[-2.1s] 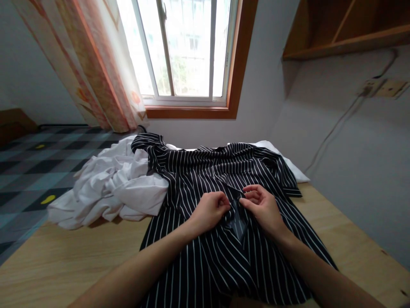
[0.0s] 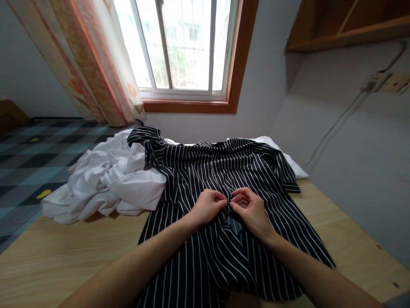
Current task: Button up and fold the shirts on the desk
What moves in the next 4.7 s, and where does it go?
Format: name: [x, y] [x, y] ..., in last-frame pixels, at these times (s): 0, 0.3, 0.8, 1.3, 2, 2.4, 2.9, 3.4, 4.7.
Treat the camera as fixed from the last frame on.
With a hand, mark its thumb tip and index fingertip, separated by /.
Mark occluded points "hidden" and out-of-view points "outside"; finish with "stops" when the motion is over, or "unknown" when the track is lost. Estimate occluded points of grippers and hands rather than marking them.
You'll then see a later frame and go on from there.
black shirt with white stripes: [225, 192] [226, 192] [226, 193] [221, 198] [222, 188] [213, 173] [213, 174] [215, 176] [219, 181]
left hand: [226, 204]/[228, 209] [232, 200]/[232, 207] [226, 199]/[228, 204] [209, 178]/[207, 174] [145, 138]/[148, 140] [146, 127]/[139, 125] [213, 228]/[213, 224] [195, 227]/[199, 232] [219, 208]/[216, 212]
right hand: [231, 202]/[233, 195] [233, 204]/[232, 197] [232, 199]/[238, 196] [256, 172]/[259, 160] [266, 143]/[266, 142] [255, 140]/[257, 134] [229, 241]/[224, 209] [249, 211]/[245, 211] [226, 215]/[234, 211]

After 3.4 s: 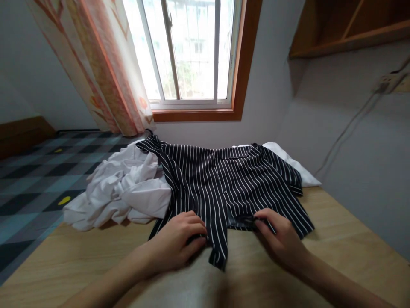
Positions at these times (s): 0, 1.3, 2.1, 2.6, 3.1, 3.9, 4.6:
black shirt with white stripes: [222, 184] [226, 189] stops
left hand: [203, 236]/[207, 241] [227, 217]/[224, 220] [235, 222]/[246, 215] [237, 217]/[240, 214] [240, 218]/[241, 222] [239, 216]/[240, 220] [240, 214]/[238, 222]
right hand: [258, 220]/[254, 221] [234, 225]/[242, 220] [247, 221]/[245, 215] [250, 212]/[248, 207] [248, 215]/[249, 212] [246, 210]/[244, 216] [242, 218]/[242, 217]

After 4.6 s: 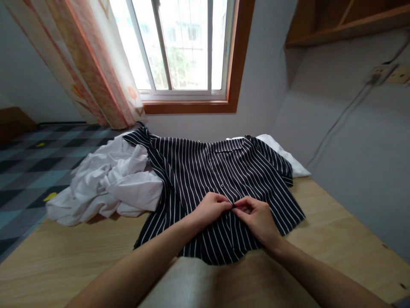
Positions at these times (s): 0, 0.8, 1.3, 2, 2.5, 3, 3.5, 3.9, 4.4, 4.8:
black shirt with white stripes: [220, 182] [221, 182] [221, 182] [220, 200] [220, 207] [219, 212] [217, 212] [217, 213] [220, 215] [215, 212]
left hand: [231, 206]/[230, 213] [230, 204]/[227, 211] [222, 194]/[220, 190] [188, 258]/[186, 264] [202, 221]/[206, 204] [195, 245]/[206, 213] [213, 198]/[214, 182] [213, 199]/[214, 183] [214, 199]/[214, 184] [172, 149]/[164, 138]
right hand: [233, 209]/[233, 208] [230, 208]/[236, 208] [244, 196]/[242, 191] [260, 289]/[253, 282] [245, 197]/[242, 180] [262, 224]/[253, 204] [279, 167]/[277, 167] [301, 129]/[306, 131] [286, 163]/[292, 160] [245, 163]/[249, 153]

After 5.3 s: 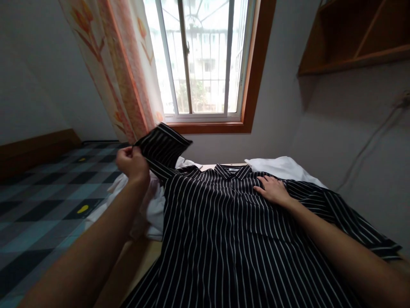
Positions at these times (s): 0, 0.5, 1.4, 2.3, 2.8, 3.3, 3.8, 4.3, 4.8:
black shirt with white stripes: [236, 238] [233, 236] [232, 225] [232, 228] [232, 232] [230, 228] [232, 230] stops
left hand: [138, 153]/[137, 151] [123, 134]/[110, 120] [168, 157]/[165, 158] [211, 178]/[212, 172] [220, 173]/[215, 175] [216, 173]/[211, 169] [185, 175]/[181, 163] [142, 166]/[145, 167] [178, 164]/[177, 158]
right hand: [254, 186]/[258, 178] [269, 175]/[273, 170] [269, 164]/[269, 162] [245, 179]/[245, 177] [248, 176]/[247, 174] [245, 177]/[246, 169] [250, 183]/[254, 176] [221, 191]/[220, 184] [166, 196]/[176, 172]

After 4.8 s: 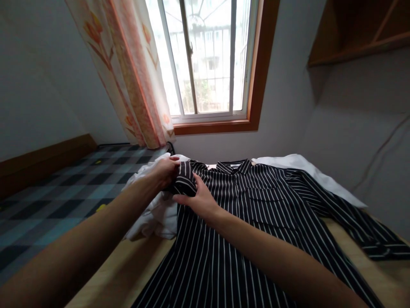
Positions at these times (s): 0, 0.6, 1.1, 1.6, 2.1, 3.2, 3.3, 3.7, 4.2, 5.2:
left hand: [185, 164]/[184, 158] [176, 165]/[174, 161] [178, 187]/[189, 177] [187, 165]/[186, 167] [194, 173]/[186, 174] [206, 194]/[205, 181] [206, 198]/[204, 183] unknown
right hand: [174, 197]/[183, 172] [209, 133]/[200, 134] [227, 187]/[227, 185] [223, 208]/[225, 206] [222, 212]/[225, 208] [206, 217]/[207, 197] [207, 219]/[209, 198] [228, 200]/[229, 195] [234, 205]/[231, 190] [314, 216]/[314, 201]

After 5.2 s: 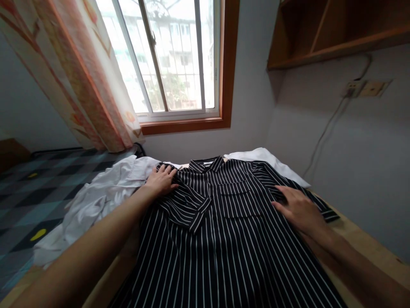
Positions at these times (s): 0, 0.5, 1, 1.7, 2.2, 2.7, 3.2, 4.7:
black shirt with white stripes: [215, 229] [218, 230] [218, 234] [219, 232] [217, 235] [221, 233] [223, 243] [223, 243]
left hand: [178, 185]/[178, 170] [258, 202]/[254, 190] [241, 173]/[245, 173] [222, 209]/[217, 204] [225, 240]/[225, 215] unknown
right hand: [273, 203]/[273, 190] [291, 189]/[290, 194] [267, 172]/[264, 165] [257, 175]/[252, 169] [255, 170]/[261, 168] [264, 165]/[263, 168] [229, 189]/[227, 175] [204, 284]/[196, 261]

